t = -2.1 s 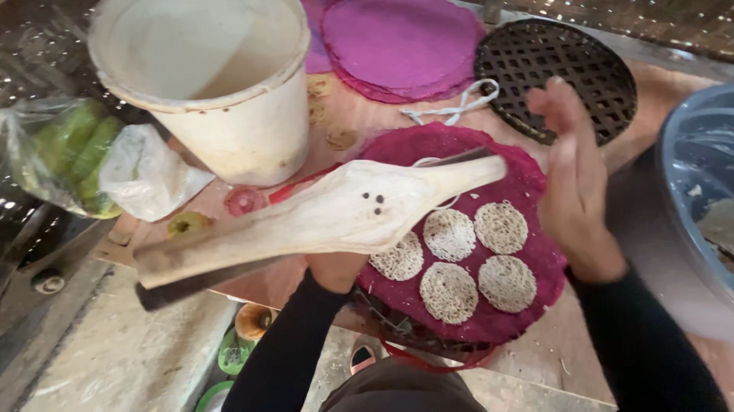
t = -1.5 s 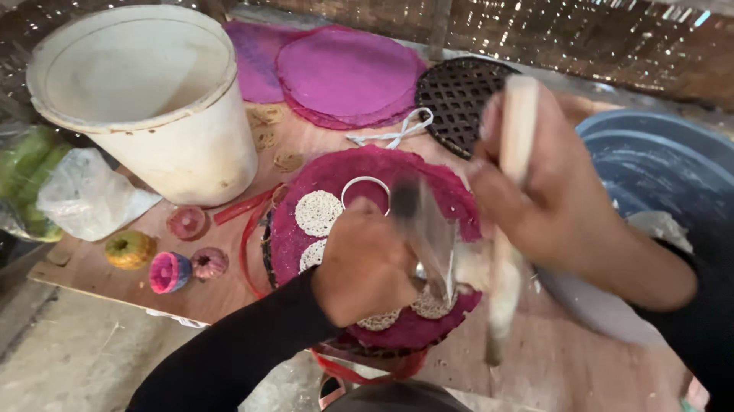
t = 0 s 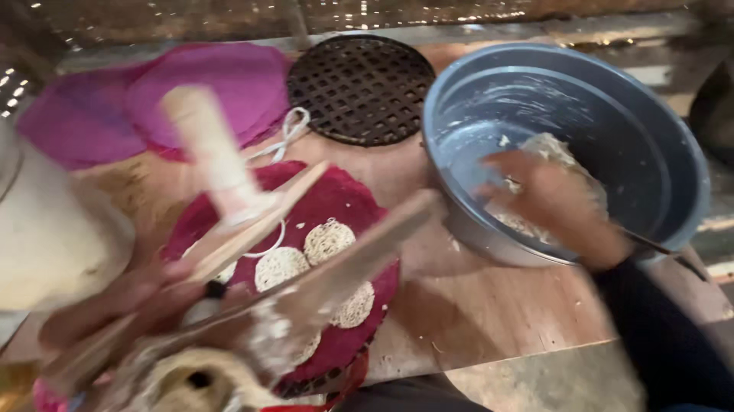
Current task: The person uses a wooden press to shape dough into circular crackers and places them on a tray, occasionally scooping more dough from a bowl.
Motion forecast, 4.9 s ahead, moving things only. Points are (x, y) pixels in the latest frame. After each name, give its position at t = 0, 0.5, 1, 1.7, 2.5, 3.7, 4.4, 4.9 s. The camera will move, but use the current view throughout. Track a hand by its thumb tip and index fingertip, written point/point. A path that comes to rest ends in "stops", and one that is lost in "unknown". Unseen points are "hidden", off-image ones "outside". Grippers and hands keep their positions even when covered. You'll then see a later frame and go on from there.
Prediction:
light wooden press plunger: (224, 223) (213, 229) (255, 208) (276, 184) (162, 185) (275, 125) (184, 169) (193, 165)
dark wooden press body with metal barrel: (218, 360) (252, 333) (277, 315) (319, 278) (251, 280) (313, 178) (238, 208) (277, 215)
brown wooden dough spatula: (648, 245) (627, 156) (620, 193) (556, 236) (402, 223) (543, 177) (410, 186) (506, 143)
lump of dough: hidden hidden hidden (540, 235) (359, 203) (380, 159) (295, 178) (318, 177)
left hand: (177, 299)/(159, 273) (159, 294)/(146, 281) (186, 301)/(199, 269) (305, 220)/(270, 210) (249, 187)/(199, 189) (361, 167)/(339, 140) (282, 187)/(246, 158) (266, 164)/(231, 164)
right hand: (489, 204)/(488, 169) (595, 172)/(590, 174) (535, 217)/(529, 214) (575, 243)/(566, 243) (435, 224)/(440, 233) (576, 194)/(570, 180) (468, 175)/(458, 156) (388, 192)/(362, 171)

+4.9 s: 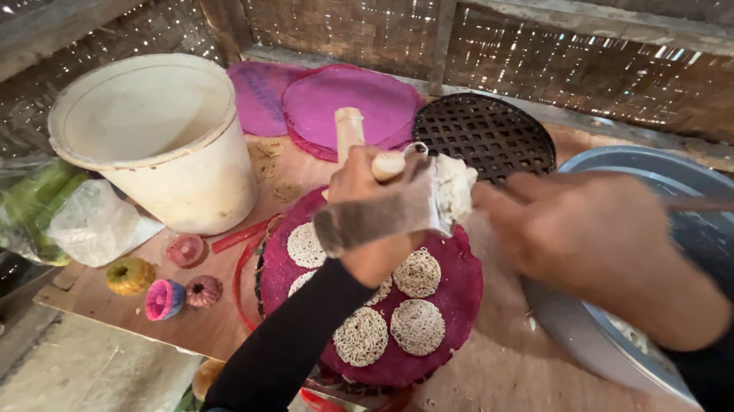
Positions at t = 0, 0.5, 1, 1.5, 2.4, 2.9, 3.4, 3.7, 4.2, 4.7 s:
light wooden press plunger: (361, 147) (344, 129) (360, 133) (349, 143) (376, 219) (456, 292) (441, 255) (387, 307) (397, 174) (361, 184)
dark wooden press body with metal barrel: (407, 208) (373, 190) (390, 190) (372, 204) (277, 177) (262, 193) (300, 276) (341, 305) (356, 196) (337, 200)
brown wooden dough spatula: (682, 204) (540, 193) (566, 205) (523, 236) (617, 297) stops
lump of dough: (454, 189) (427, 172) (441, 175) (422, 182) (274, 174) (253, 180) hidden hidden hidden hidden
left hand: (417, 164)/(387, 156) (416, 164)/(388, 138) (427, 159)/(401, 153) (402, 157)/(375, 153) (324, 186)/(305, 124) (287, 192)/(300, 169) (330, 304)/(327, 264) (368, 305)/(361, 279) (227, 78)/(293, 64) (248, 123)/(262, 133)
right hand: (516, 221)/(497, 196) (585, 229)/(574, 201) (608, 245)/(595, 208) (597, 264)/(584, 235) (682, 298)/(680, 297) (490, 282)/(456, 257) (403, 339)/(454, 238) (373, 390)/(406, 289) (468, 219)/(447, 255) (404, 202)/(407, 231)

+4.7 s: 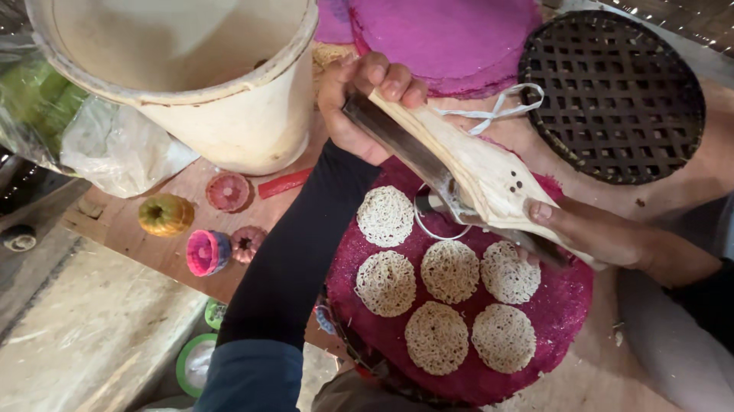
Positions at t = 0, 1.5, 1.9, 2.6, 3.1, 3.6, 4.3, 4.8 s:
light wooden press plunger: (487, 177) (470, 175) (509, 153) (363, 158) (372, 166) (424, 196) outside outside
dark wooden press body with metal barrel: (447, 192) (429, 178) (448, 144) (287, 172) (301, 182) (333, 221) (514, 353) outside
white ring mold: (443, 212) (443, 212) (443, 212) (434, 212) (465, 211) (495, 210) stops
left hand: (347, 64)/(369, 87) (342, 76)/(355, 99) (425, 168)/(464, 121) (402, 202)/(380, 159) (410, 212)/(389, 169) (453, 227)/(446, 193) (465, 387)/(494, 365) outside
right hand: (532, 203)/(515, 231) (514, 212)/(562, 247) (555, 200)/(555, 204) (424, 238)/(426, 188) (465, 222)/(482, 168) outside (671, 370)/outside outside

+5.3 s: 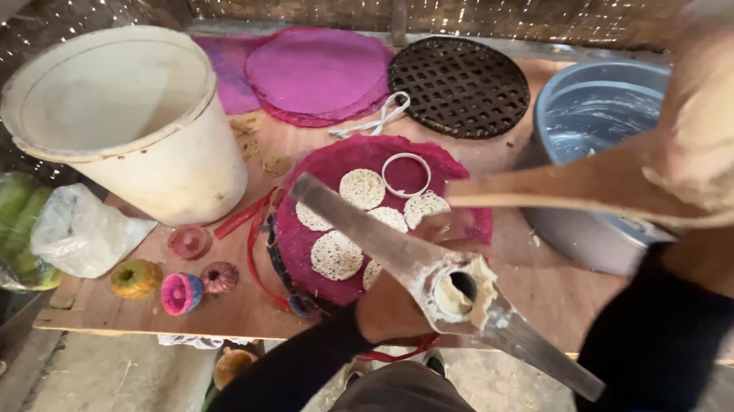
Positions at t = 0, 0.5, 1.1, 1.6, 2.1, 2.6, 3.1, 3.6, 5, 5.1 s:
light wooden press plunger: (642, 183) (492, 143) (511, 155) (509, 142) (526, 132) (525, 126) (527, 98) (541, 55) (522, 58) (503, 55)
dark wooden press body with metal barrel: (447, 286) (494, 239) (519, 242) (529, 233) (570, 215) (568, 205) (558, 188) (555, 155) (543, 139) (537, 109)
brown wooden dough spatula: (603, 189) (603, 189) (603, 189) (603, 189) (723, 155) (698, 202) (643, 208) (695, 179) (651, 168) (682, 158)
lump of dough: hidden hidden hidden hidden hidden (580, 200) (590, 203) (598, 172) (580, 114) (560, 98)
left hand: (480, 312)/(484, 275) (519, 204)/(502, 183) (538, 197)/(524, 175) (544, 206)/(532, 172) (559, 195)/(549, 168) (565, 187)/(554, 157) (562, 155)/(561, 131) (579, 104)/(567, 89) (569, 81)/(542, 79) (560, 79)/(531, 71)
right hand: (606, 181)/(582, 175) (684, 203)/(701, 174) (594, 263)/(599, 228) (658, 168)/(660, 156) (699, 166)/(696, 171) (659, 207)/(647, 206) (640, 215)/(626, 214) (726, 192)/(699, 184) (713, 211)/(700, 172) (725, 194)/(727, 168)

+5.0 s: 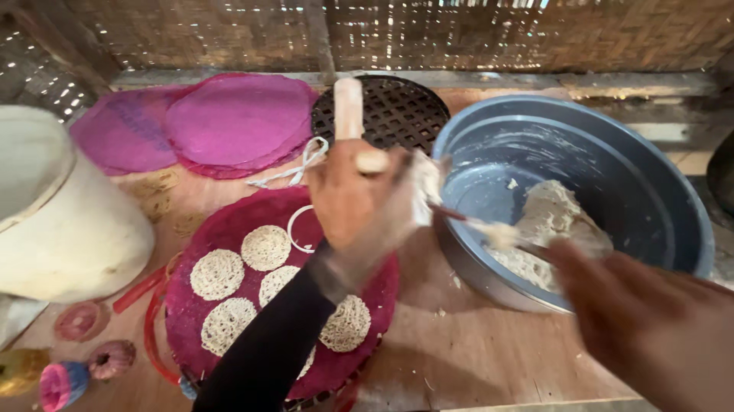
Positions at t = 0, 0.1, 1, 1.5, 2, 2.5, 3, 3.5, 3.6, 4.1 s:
light wooden press plunger: (353, 128) (327, 129) (388, 267) (428, 237) (361, 271) (393, 156) (343, 179) (335, 186) (340, 184) (299, 180)
dark wooden press body with metal barrel: (390, 212) (375, 183) (208, 252) (244, 279) (320, 295) (307, 188) (319, 202) (309, 207) (318, 207) (264, 188)
brown wooden dough spatula: (505, 237) (526, 229) (577, 252) stops
lump of dough: (424, 183) (397, 170) (190, 228) (272, 282) hidden hidden hidden hidden hidden hidden
left hand: (409, 148)/(379, 150) (394, 150)/(361, 143) (237, 208)/(253, 183) (290, 282)/(267, 253) (329, 338)/(320, 289) (173, 150)/(178, 41) (194, 107)/(218, 122) (197, 126)/(217, 139) (213, 133)/(230, 144) (183, 126)/(199, 136)
right hand: (574, 279)/(556, 237) (576, 266)/(575, 236) (474, 242)/(460, 227) (453, 255)/(412, 234) (345, 364)/(377, 240) (432, 207)/(413, 225) (400, 186)/(400, 218) (384, 193)/(397, 226) (382, 189)/(400, 230) (330, 188)/(353, 211)

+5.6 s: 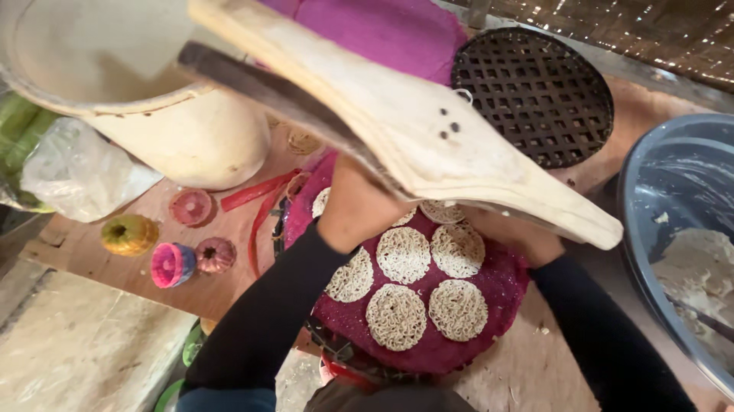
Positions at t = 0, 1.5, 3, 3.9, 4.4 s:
light wooden press plunger: (424, 137) (272, 177) (335, 174) (342, 215) (515, 108)
dark wooden press body with metal barrel: (338, 143) (201, 204) (256, 195) (254, 215) (469, 81)
white ring mold: (444, 209) (400, 144) (524, 184) stops
left hand: (436, 175)/(428, 140) (320, 217)/(305, 185) (378, 219)/(356, 179) (371, 257)/(358, 221) (348, 221)/(310, 164)
right hand: (461, 206)/(458, 165) (399, 163)/(407, 109) (447, 133)/(449, 130) (556, 130)/(553, 123) (517, 187)/(520, 154)

